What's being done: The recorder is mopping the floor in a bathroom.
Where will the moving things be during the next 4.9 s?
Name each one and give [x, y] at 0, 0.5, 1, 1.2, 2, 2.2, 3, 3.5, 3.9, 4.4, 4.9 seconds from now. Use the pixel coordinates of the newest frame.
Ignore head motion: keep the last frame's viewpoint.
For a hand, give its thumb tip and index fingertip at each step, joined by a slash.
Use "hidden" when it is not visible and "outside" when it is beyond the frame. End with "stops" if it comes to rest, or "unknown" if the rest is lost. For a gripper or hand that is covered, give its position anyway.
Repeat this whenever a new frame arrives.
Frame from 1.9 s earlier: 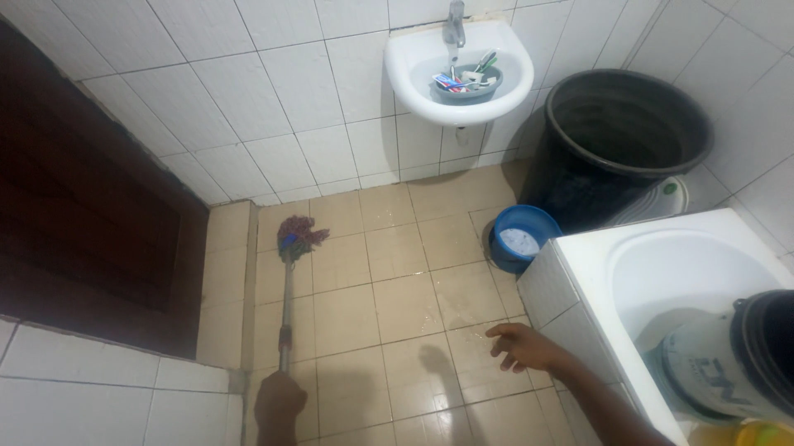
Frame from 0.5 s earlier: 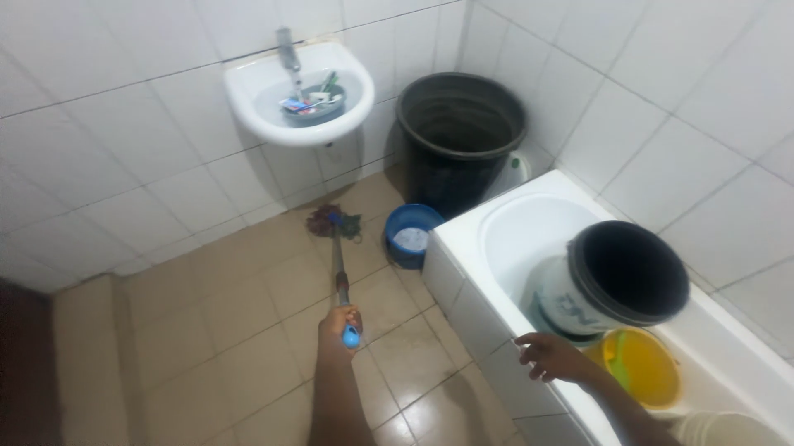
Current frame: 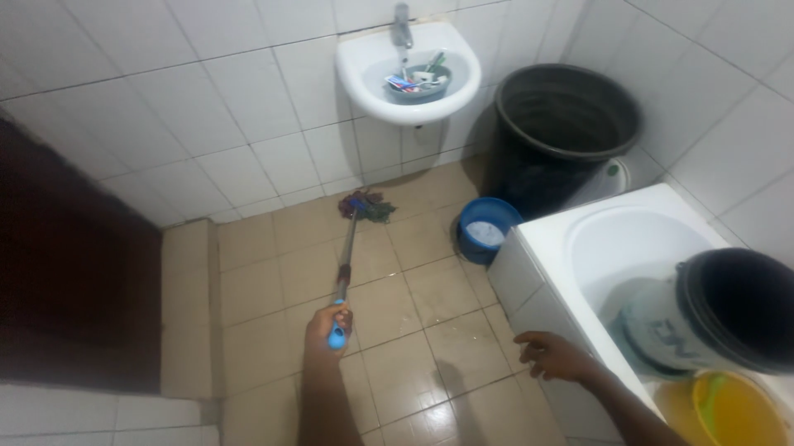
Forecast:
string mop with metal pole and blue grip: [346, 260] [261, 307] [299, 311] [344, 304] [494, 287] [479, 281] [422, 224] [473, 251] [501, 252] [443, 236] [471, 255]
left hand: [345, 302]/[342, 306] [277, 357]/[277, 364] [338, 362]/[328, 364] [387, 353]/[381, 359] [532, 323]/[533, 330] [465, 326]/[464, 330] [211, 357]/[219, 357] [317, 267]/[321, 265] [315, 229]/[313, 222] [261, 232]/[270, 226] [189, 279]/[215, 268]
right hand: [532, 361]/[520, 340] [500, 360]/[488, 344] [528, 361]/[510, 342] [557, 370]/[536, 345] [563, 346]/[548, 338] [527, 342]/[522, 322] [468, 277]/[465, 259] [568, 283]/[556, 273] [597, 262]/[596, 268] [480, 275]/[471, 256] [551, 287]/[544, 280]

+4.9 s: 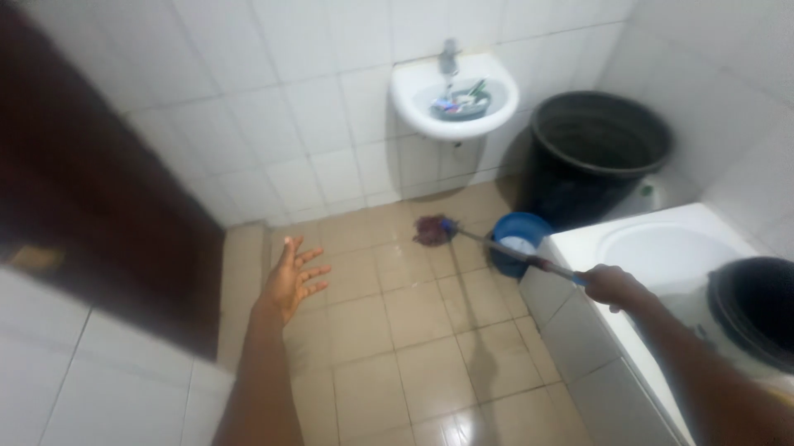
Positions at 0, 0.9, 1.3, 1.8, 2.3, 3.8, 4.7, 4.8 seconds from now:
string mop with metal pole and blue grip: [511, 253] [436, 284] [439, 248] [441, 200] [448, 202] [437, 172] [449, 195] [438, 203]
left hand: [287, 240]/[300, 240] [242, 244]/[267, 248] [233, 239]/[254, 246] [240, 191]/[257, 203] [239, 177]/[256, 193] [291, 150]/[303, 166] [282, 152]/[297, 167] [279, 154]/[295, 170]
right hand: [587, 284]/[581, 279] [465, 311]/[468, 324] [458, 274]/[467, 281] [460, 233]/[464, 239] [462, 247]/[462, 226] [443, 185]/[452, 193] [452, 244]/[458, 242] [442, 252]/[448, 252]

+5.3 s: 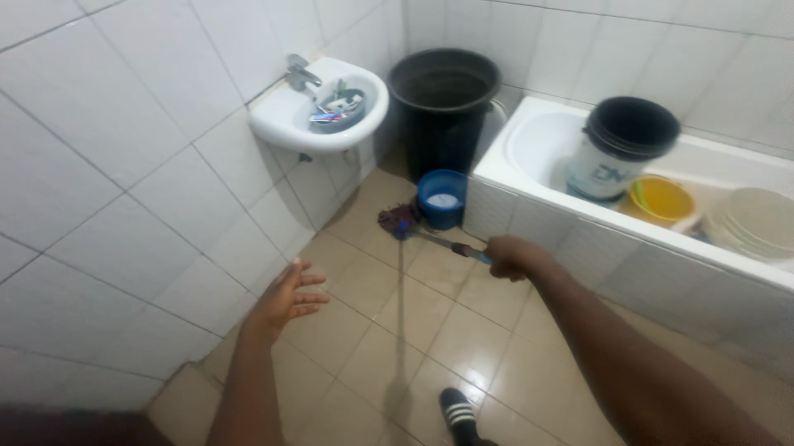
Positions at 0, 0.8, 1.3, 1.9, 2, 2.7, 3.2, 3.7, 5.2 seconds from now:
string mop with metal pole and blue grip: [447, 244] [446, 216] [420, 189] [447, 224] [463, 233] [518, 296] [480, 243] [425, 188] [505, 289]
left hand: [295, 262]/[308, 267] [316, 239]/[323, 250] [283, 237]/[292, 251] [307, 257]/[313, 267] [321, 259]/[326, 267] [398, 280]/[397, 283] [348, 268]/[355, 276] [287, 247]/[296, 261] [378, 278]/[380, 279]
right hand: [501, 269]/[497, 270] [485, 240]/[485, 243] [453, 220]/[454, 213] [496, 258]/[491, 252] [516, 266]/[508, 258] [592, 315]/[577, 305] [522, 253]/[527, 254] [462, 203]/[463, 201] [585, 308]/[571, 305]

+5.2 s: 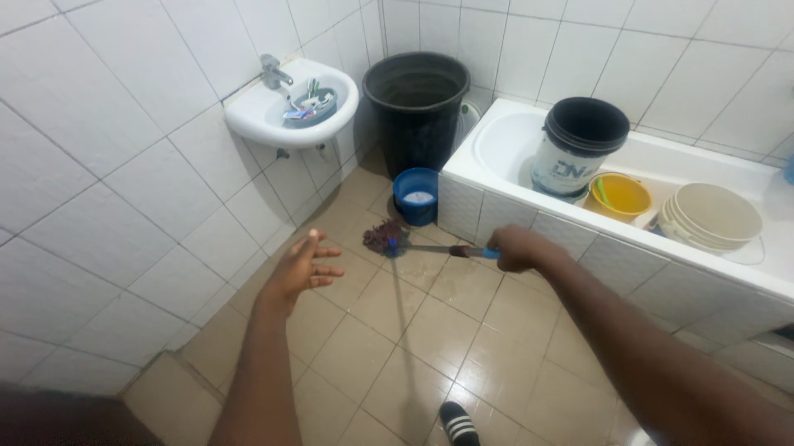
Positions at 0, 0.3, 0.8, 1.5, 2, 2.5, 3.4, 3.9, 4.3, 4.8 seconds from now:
string mop with metal pole and blue grip: [440, 249] [426, 240] [383, 186] [362, 144] [375, 172] [386, 211] [436, 268] [356, 288] [344, 310] [392, 291]
left hand: [313, 232]/[323, 239] [296, 237]/[305, 242] [258, 207]/[267, 218] [189, 222]/[198, 237] [193, 238]/[204, 253] [233, 259]/[244, 264] [284, 300]/[290, 304] [234, 378]/[242, 380] [226, 417]/[230, 420] [230, 353]/[239, 352]
right hand: [507, 263]/[498, 262] [477, 263]/[466, 254] [402, 219]/[400, 208] [376, 172]/[383, 166] [403, 204]/[408, 205] [433, 227]/[434, 232] [525, 255]/[529, 260] [427, 251]/[431, 253] [415, 289]/[416, 287] [469, 245]/[465, 243]

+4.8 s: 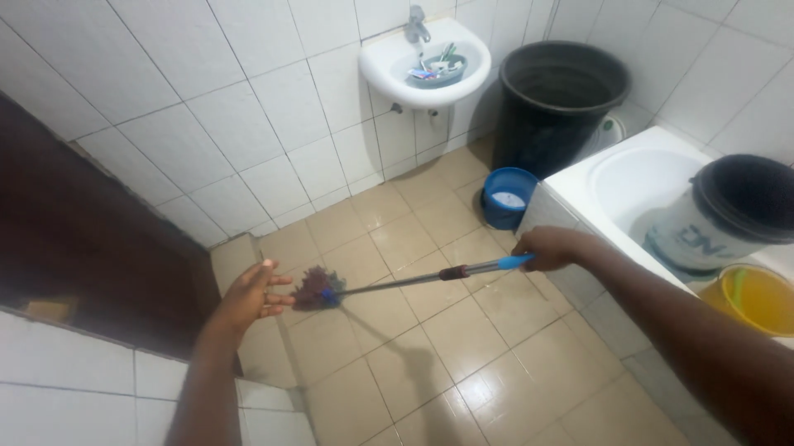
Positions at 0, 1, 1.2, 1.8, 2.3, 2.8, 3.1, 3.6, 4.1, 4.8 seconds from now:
string mop with metal pole and blue grip: [424, 279] [321, 292] [329, 308] [366, 328] [309, 322] [346, 304] [399, 322] [418, 309] [345, 297] [484, 286]
left hand: [268, 263]/[278, 266] [191, 342]/[213, 337] [222, 311]/[240, 308] [293, 243]/[305, 242] [124, 318]/[155, 290] [167, 309]/[192, 292] [255, 252]/[272, 238] [255, 263]/[270, 249] [208, 316]/[227, 297] [327, 255]/[327, 249]
right hand: [520, 270]/[519, 267] [387, 329]/[384, 319] [408, 336]/[399, 323] [448, 342]/[442, 335] [358, 337]/[363, 334] [421, 334]/[410, 324] [511, 328]/[483, 315] [516, 271]/[515, 262] [426, 237]/[421, 263] [639, 180]/[631, 183]

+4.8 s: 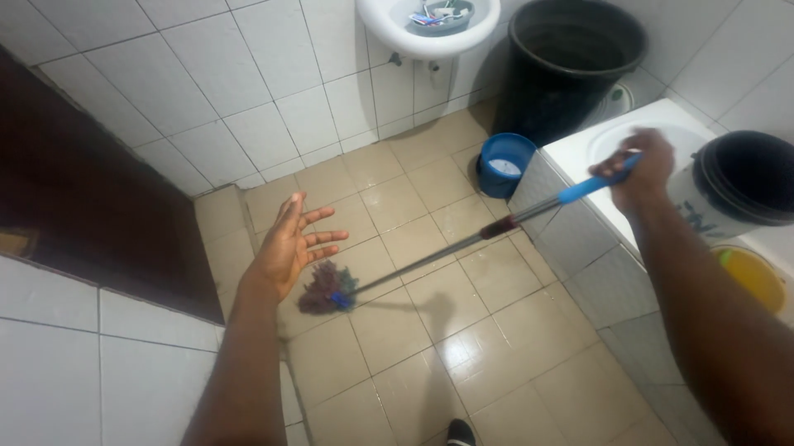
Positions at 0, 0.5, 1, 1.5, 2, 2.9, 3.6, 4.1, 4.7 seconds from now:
string mop with metal pole and blue grip: [462, 244] [416, 284] [329, 302] [414, 296] [397, 291] [340, 280] [438, 259] [491, 265] [443, 275]
left hand: [293, 197]/[300, 194] [288, 203]/[299, 200] [226, 248]/[247, 231] [235, 250]/[256, 234] [253, 261]/[268, 248] [192, 337]/[201, 323] [252, 258]/[269, 251] [225, 264]/[247, 249] [205, 312]/[228, 294]
right hand: [630, 139]/[622, 141] [561, 242]/[550, 248] [422, 307]/[410, 319] [562, 256]/[556, 267] [539, 262]/[520, 270] [379, 310]/[387, 313] [469, 305]/[472, 310] [516, 343]/[524, 341] [481, 351]/[485, 344]

